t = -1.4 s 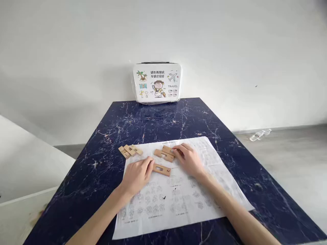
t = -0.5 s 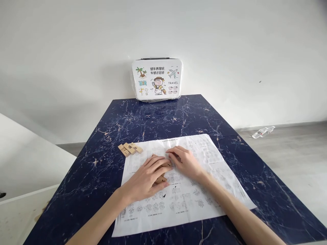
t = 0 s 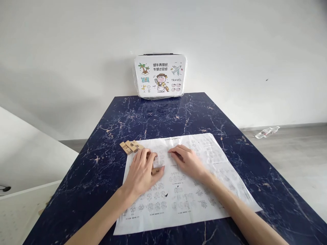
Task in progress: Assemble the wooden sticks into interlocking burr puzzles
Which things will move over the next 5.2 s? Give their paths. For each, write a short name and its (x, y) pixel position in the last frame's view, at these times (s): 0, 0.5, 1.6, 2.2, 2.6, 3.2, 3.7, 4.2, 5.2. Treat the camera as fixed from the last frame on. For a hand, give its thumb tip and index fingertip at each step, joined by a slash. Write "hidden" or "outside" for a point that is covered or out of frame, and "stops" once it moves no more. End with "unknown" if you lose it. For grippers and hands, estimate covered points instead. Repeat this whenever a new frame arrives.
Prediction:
flat wooden slat with closed slot: (156, 171) (144, 165) (135, 169) stops
flat wooden slat with side notch: (155, 165) (143, 161) (134, 161) stops
flat notched wooden slat marked 3: (156, 159) (143, 155) (133, 151) stops
left hand: (161, 165)/(157, 160) (153, 161)/(149, 154) (163, 177)/(154, 187) (162, 177)/(154, 187) (160, 172)/(152, 184) (143, 148)/(140, 156) (138, 145)/(132, 139) (141, 148)/(134, 140) (137, 146)/(134, 138)

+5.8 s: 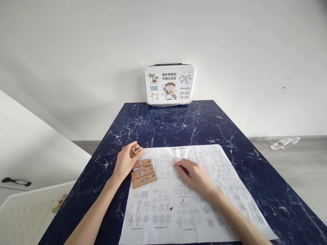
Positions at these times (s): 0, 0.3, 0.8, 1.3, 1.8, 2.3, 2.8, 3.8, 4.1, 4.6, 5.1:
short notched wooden stick: (132, 152) (133, 153) (131, 153) (144, 157) (176, 184) (172, 180) (171, 170) (178, 171) (180, 169) (185, 179) (184, 180)
short notched wooden stick: (136, 150) (136, 150) (135, 151) (148, 155) (182, 183) (180, 182) (180, 182) (180, 182) (180, 182) hidden hidden
short notched wooden stick: (139, 148) (140, 148) (139, 148) (151, 152) (186, 181) (185, 179) (189, 168) (181, 171) (178, 175) (182, 177) (178, 175)
left hand: (143, 151)/(138, 143) (144, 151)/(138, 144) (142, 150)/(136, 143) (154, 157)/(149, 145) (191, 191)/(190, 169) (183, 195)/(175, 170) (178, 183)/(172, 159) (177, 175)/(177, 159) (180, 181)/(178, 160) (181, 182)/(185, 171) (180, 178)/(182, 171)
right hand: (179, 167)/(173, 169) (179, 167)/(173, 169) (179, 167)/(174, 168) (179, 167)/(174, 169) (185, 156)/(181, 158) (183, 167)/(180, 164) (186, 179)/(184, 161) (190, 166)/(184, 170) (187, 169)/(184, 172) (189, 167)/(185, 174) (184, 173)/(186, 178)

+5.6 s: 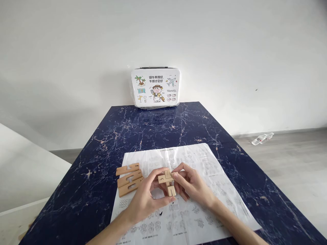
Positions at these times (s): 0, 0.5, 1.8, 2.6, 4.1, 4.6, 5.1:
short notched wooden stick: (170, 184) (157, 170) (160, 172) (160, 171) (168, 177) (168, 179) (167, 182)
short notched wooden stick: hidden (168, 184) (184, 167) (176, 163) (174, 178) (174, 177) (172, 178)
short notched wooden stick: (167, 178) (155, 165) (157, 168) (158, 166) (166, 173) (167, 175) (168, 176)
left hand: (176, 199)/(170, 173) (163, 174)/(154, 160) (166, 180)/(157, 162) (166, 180)/(157, 161) (169, 187)/(167, 166) (169, 188)/(168, 168) (171, 189)/(169, 168)
right hand: (173, 173)/(174, 179) (170, 185)/(172, 175) (179, 166)/(181, 177) (178, 167)/(172, 174) (171, 181)/(181, 187) (173, 181)/(181, 187) (172, 183)/(177, 189)

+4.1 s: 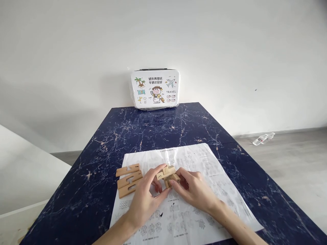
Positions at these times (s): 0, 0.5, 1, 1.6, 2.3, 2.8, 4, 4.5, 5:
flat wooden slat with closed slot: (131, 188) (131, 188) (131, 188) (131, 188) (131, 188) (131, 188) (132, 187) (157, 185) (157, 180)
flat wooden slat with side notch: (129, 179) (129, 179) (129, 179) (129, 179) (129, 179) (129, 179) (130, 179) (172, 190) (174, 190)
flat notched wooden slat marked 3: (128, 169) (128, 169) (128, 169) (128, 169) (128, 169) (128, 169) (128, 172) (158, 179) (155, 178)
short notched wooden stick: (168, 178) (168, 179) (167, 182) (168, 181) (171, 184) (195, 148) stops
short notched wooden stick: (174, 178) (174, 178) (172, 178) (170, 176) (171, 184) (195, 148) stops
short notched wooden stick: (166, 173) (167, 175) (168, 177) (166, 175) (168, 184) (195, 148) stops
left hand: (169, 188)/(167, 167) (169, 188)/(168, 168) (171, 189)/(169, 168) (173, 191)/(167, 167) (175, 198)/(170, 171) (166, 183)/(163, 167) (130, 192)/(125, 168) (163, 186)/(162, 173) (158, 183)/(156, 176)
right hand: (171, 182)/(181, 187) (173, 181)/(182, 188) (172, 183)/(177, 190) (177, 177)/(178, 186) (174, 175)/(184, 190) (196, 151)/(195, 161) (177, 170)/(176, 179) (176, 169)/(178, 179) (178, 169)/(178, 175)

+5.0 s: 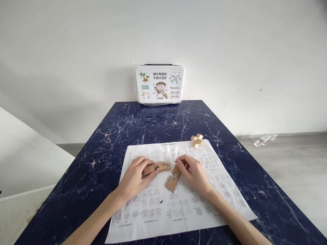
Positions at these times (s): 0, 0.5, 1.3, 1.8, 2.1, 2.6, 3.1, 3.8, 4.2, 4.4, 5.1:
flat wooden slat with closed slot: (157, 169) (159, 167) (161, 167) (170, 154) (170, 155) (170, 155) (165, 158) (167, 158) (167, 158) (163, 163) (160, 165)
flat notched wooden slat marked 3: (156, 167) (150, 160) (151, 156) (156, 157) (159, 158) (158, 161) (158, 160) (162, 160) stops
left hand: (158, 171)/(157, 166) (152, 162)/(151, 159) (147, 157)/(151, 153) (152, 158)/(154, 158) (156, 160)/(157, 160) (156, 161)/(157, 161) (157, 162)/(158, 162) (159, 167)/(163, 176) (159, 166)/(162, 175) (160, 166)/(159, 178) (158, 167)/(159, 178)
right hand: (178, 159)/(178, 166) (176, 163)/(174, 163) (168, 168)/(167, 169) (174, 161)/(177, 168) (173, 165)/(175, 167) (174, 165)/(174, 168) (170, 168)/(170, 173) (174, 166)/(173, 171) (174, 167)/(174, 172) (171, 171)/(170, 176) (168, 173)/(168, 180)

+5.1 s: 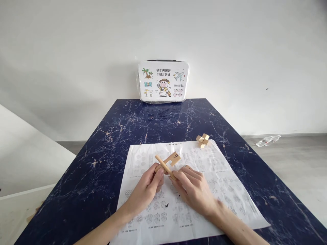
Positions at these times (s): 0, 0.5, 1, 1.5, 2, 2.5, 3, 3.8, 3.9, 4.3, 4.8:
flat wooden slat with closed slot: (165, 167) (166, 167) (164, 166) (165, 165) (161, 162) (160, 160) (161, 161) (161, 162) (159, 161) stops
flat wooden slat with side notch: hidden hidden hidden hidden (183, 177) (185, 168) (192, 153) (180, 162) (177, 164) (176, 171) (175, 172)
flat notched wooden slat marked 3: (168, 163) (169, 163) (169, 162) (169, 161) (164, 157) (163, 156) (163, 155) (162, 155) (161, 155) (164, 157) (163, 157)
left hand: (164, 169)/(164, 181) (164, 169)/(165, 181) (165, 168)/(165, 180) (165, 168)/(162, 182) (160, 164)/(159, 178) (160, 163)/(159, 178) (160, 165)/(161, 180) (162, 166)/(168, 174) (162, 166)/(168, 176) (163, 168)/(170, 177) (162, 169)/(171, 178)
right hand: (175, 176)/(174, 183) (174, 178)/(172, 183) (175, 176)/(173, 182) (175, 176)/(173, 182) (179, 184)/(180, 169) (181, 169)/(184, 167) (195, 157)/(186, 160) (187, 167)/(181, 171) (185, 170)/(182, 173) (180, 172)/(180, 177) (178, 173)/(177, 178)

